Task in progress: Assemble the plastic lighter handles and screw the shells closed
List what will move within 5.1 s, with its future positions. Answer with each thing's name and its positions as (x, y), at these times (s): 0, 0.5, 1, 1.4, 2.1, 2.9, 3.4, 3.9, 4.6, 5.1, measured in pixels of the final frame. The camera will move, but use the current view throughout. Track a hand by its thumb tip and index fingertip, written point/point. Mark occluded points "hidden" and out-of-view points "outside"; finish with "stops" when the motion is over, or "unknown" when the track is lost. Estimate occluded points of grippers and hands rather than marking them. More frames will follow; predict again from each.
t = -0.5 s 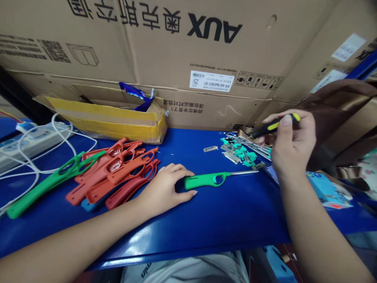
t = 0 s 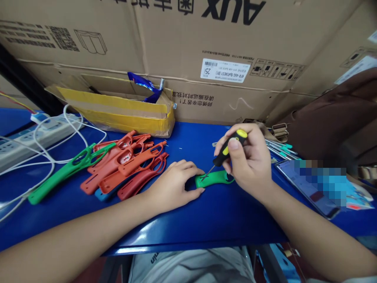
black and yellow screwdriver: (224, 155) (222, 159) (222, 159) (222, 160) (218, 159) (215, 164) (217, 160) (226, 161) (220, 162) (220, 160)
right hand: (231, 138)/(231, 137) (224, 152)/(226, 146) (227, 151)/(227, 147) (216, 162)/(221, 145) (214, 163)/(207, 138) (210, 171)/(200, 149) (214, 163)/(205, 143) (211, 168)/(207, 145) (217, 166)/(207, 141) (216, 164)/(207, 142)

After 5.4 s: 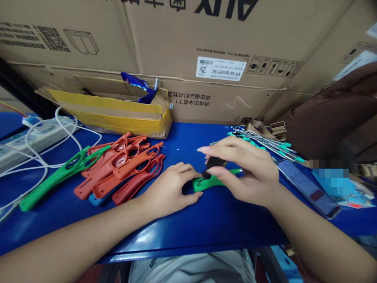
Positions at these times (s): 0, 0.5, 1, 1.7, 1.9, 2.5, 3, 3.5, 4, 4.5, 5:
green utility lighter: (213, 182) (217, 179) (218, 179) (219, 182) (214, 182) (212, 178) (211, 177) (199, 179) (199, 177) (196, 168) (192, 162)
black and yellow screwdriver: (212, 165) (211, 163) (214, 161) (215, 160) (209, 163) (248, 123) (215, 157) stops
small teal plastic collar: hidden hidden hidden hidden hidden hidden hidden hidden hidden (261, 126) (270, 123)
left hand: (201, 192)/(204, 181) (202, 192)/(204, 181) (201, 192)/(204, 182) (202, 191)/(203, 180) (203, 189)/(201, 183) (193, 188)/(198, 177) (203, 187)/(206, 171) (186, 184)/(193, 175) (185, 182)/(193, 175) (186, 175)/(186, 176) (185, 170)/(183, 173)
right hand: (214, 168)/(202, 147) (216, 166)/(200, 145) (220, 158)/(208, 146) (212, 164)/(204, 144) (211, 166)/(196, 147) (247, 126)/(263, 116) (218, 162)/(214, 157) (284, 143)/(277, 139) (261, 149)/(261, 145) (259, 128)/(256, 125) (264, 126)/(265, 120)

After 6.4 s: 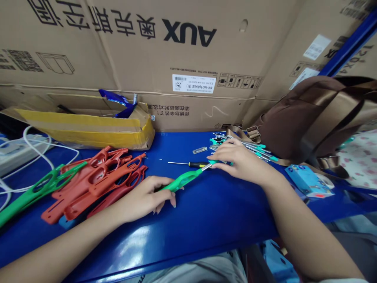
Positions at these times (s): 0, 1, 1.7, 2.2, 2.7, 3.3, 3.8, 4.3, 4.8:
green utility lighter: (183, 180) (176, 184) (174, 183) (185, 174) (187, 170) (182, 140) (181, 137) (180, 135) (178, 133)
small teal plastic collar: (213, 163) (200, 175) (197, 176) (205, 166) (206, 164) (196, 137) (194, 135) (193, 133) (191, 132)
left hand: (175, 193)/(179, 200) (183, 191)/(183, 200) (180, 191)/(181, 198) (176, 184)/(179, 173) (169, 180)/(172, 167) (172, 144)/(167, 143) unknown
right hand: (212, 167)/(209, 163) (202, 177)/(197, 177) (200, 177)/(194, 176) (205, 169)/(203, 169) (207, 166)/(202, 160) (204, 163)/(198, 155) (203, 168)/(198, 159) (204, 168)/(199, 160) (203, 169)/(197, 155)

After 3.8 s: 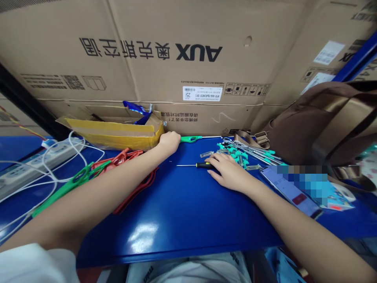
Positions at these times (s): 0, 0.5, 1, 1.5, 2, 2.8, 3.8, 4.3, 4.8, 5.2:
dark red lighter shell half: (132, 195) (132, 195) (132, 195) (123, 202) (183, 189) (196, 174) (193, 177) stops
dark red lighter shell half: hidden hidden hidden hidden hidden (195, 187) (194, 200) (196, 196) stops
right hand: (209, 171)/(205, 163) (210, 171)/(205, 163) (209, 172)/(204, 159) (209, 172)/(203, 160) (201, 187)/(196, 175) (206, 170)/(202, 174) (197, 181)/(196, 179) (240, 156)/(239, 152) (247, 158)/(245, 152) (246, 147)/(244, 142)

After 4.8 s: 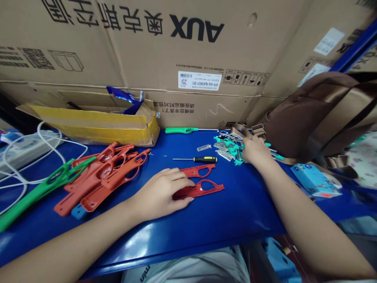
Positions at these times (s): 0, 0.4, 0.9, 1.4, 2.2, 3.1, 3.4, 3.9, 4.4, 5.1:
metal nozzle tube with wires: hidden hidden (225, 137) (206, 159) (203, 166) (202, 166) (201, 168) (199, 173) (200, 167) (200, 168)
left hand: (190, 199)/(196, 188) (190, 199)/(196, 189) (190, 198)/(195, 188) (185, 177)/(178, 179) (190, 174)/(188, 180) (183, 171)/(183, 176) (184, 173)/(182, 180) (188, 175)/(190, 177) (191, 184)/(190, 162) (183, 165)/(184, 163)
right hand: (244, 151)/(242, 145) (244, 140)/(242, 135) (228, 138)/(227, 137) (208, 160)/(205, 160) (209, 166)/(198, 162) (205, 168)/(198, 163) (206, 170)/(199, 165) (200, 176)/(197, 173) (202, 169)/(201, 169) (203, 171)/(198, 169)

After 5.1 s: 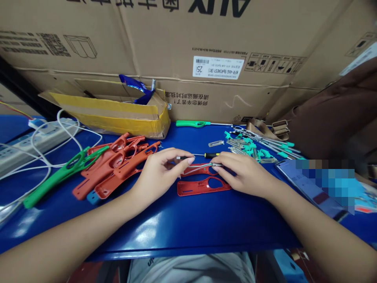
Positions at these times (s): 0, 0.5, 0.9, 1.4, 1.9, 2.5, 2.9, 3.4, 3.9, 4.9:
metal nozzle tube with wires: (213, 165) (212, 169) (215, 164) (216, 164) (215, 169) (220, 173) (220, 173) (219, 173) (225, 176) (227, 184)
left hand: (194, 161)/(195, 159) (197, 161)/(195, 160) (198, 163)/(197, 155) (200, 168)/(199, 155) (198, 163)/(198, 158) (198, 161)/(192, 171) (197, 160)/(190, 174) (198, 161)/(194, 171) (204, 179)/(205, 177) (198, 190)/(202, 182)
right hand: (215, 169)/(210, 166) (213, 173)/(205, 166) (216, 168)/(211, 164) (216, 169)/(217, 167) (218, 172)/(212, 177) (223, 170)/(212, 177) (223, 172)/(219, 173) (221, 172)/(217, 173) (227, 176)/(224, 177) (231, 185)/(231, 186)

